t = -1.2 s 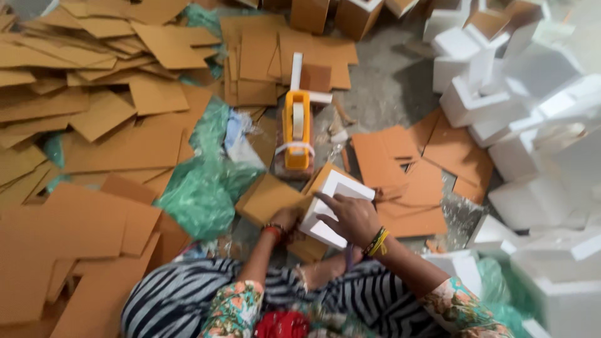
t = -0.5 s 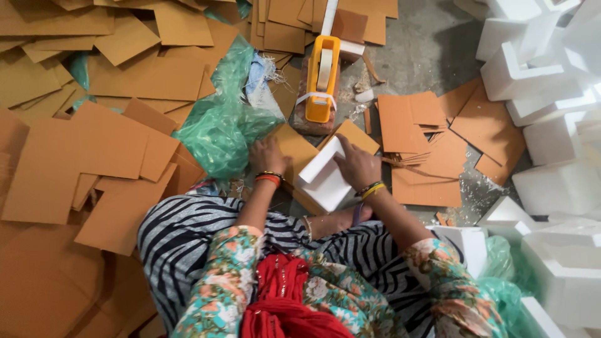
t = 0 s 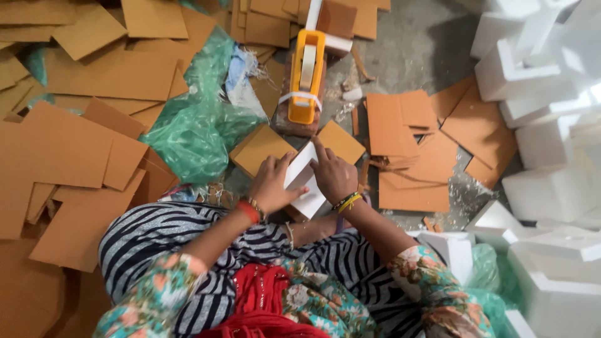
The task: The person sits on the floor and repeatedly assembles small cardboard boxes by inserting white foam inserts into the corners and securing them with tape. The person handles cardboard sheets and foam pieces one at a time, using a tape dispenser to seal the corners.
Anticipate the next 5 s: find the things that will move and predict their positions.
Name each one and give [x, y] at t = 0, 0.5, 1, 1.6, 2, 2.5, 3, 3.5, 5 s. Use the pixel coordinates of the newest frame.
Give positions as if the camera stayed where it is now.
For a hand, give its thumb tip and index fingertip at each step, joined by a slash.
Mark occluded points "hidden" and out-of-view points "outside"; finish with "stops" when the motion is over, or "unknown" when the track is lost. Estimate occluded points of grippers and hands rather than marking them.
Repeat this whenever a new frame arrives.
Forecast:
white foam corner insert: [305, 178] [310, 185] [310, 149] [307, 152] [313, 163] [296, 165] [284, 149] [284, 147] [274, 119]
orange L-shaped cardboard sheet: [393, 122] [391, 123] [273, 177] [299, 187] [310, 184] [287, 192] [278, 180] [277, 176] [278, 147]
tan L-shaped cardboard sheet: [272, 150] [272, 150] [272, 150] [272, 150] [272, 150] [309, 159] [274, 147] hidden hidden
left hand: [303, 186]/[290, 152] [291, 184]/[292, 153] [294, 166]/[297, 146] [294, 165]/[295, 146] [297, 178]/[296, 148] [274, 176]/[283, 146] [277, 165]/[260, 124] [282, 155]/[280, 136] [250, 139]/[244, 117]
right hand: [310, 165]/[315, 139] [366, 156]/[389, 138] [311, 219]/[291, 173] [305, 220]/[292, 201] [289, 224]/[285, 200] [344, 167]/[353, 170] [303, 166]/[301, 152] [304, 102]/[313, 116] [307, 149]/[311, 137]

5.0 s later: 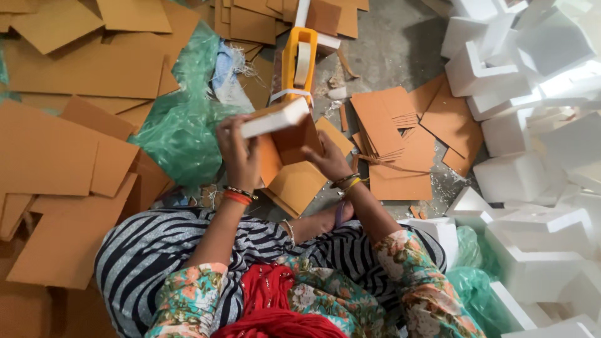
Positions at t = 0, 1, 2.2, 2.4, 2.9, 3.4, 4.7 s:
white foam corner insert: [277, 118] [297, 148] [310, 178] [283, 131] [291, 142] [294, 140] [325, 126]
orange L-shaped cardboard sheet: [285, 147] [291, 179] [296, 193] [280, 160] [286, 174] [286, 173] [308, 168]
tan L-shaped cardboard sheet: hidden hidden [289, 152] [263, 122] hidden hidden [265, 144]
left hand: [256, 140]/[251, 118] [299, 156]/[301, 140] [293, 170]/[311, 167] [263, 150]/[262, 137] [285, 151]/[293, 132] [289, 148]/[294, 130] [277, 146]/[269, 125]
right hand: [309, 147]/[310, 135] [315, 142]/[313, 150] [319, 152]/[314, 152] [304, 145]/[302, 136] [311, 131]/[309, 120] [312, 145]/[310, 157] [343, 128]/[331, 122]

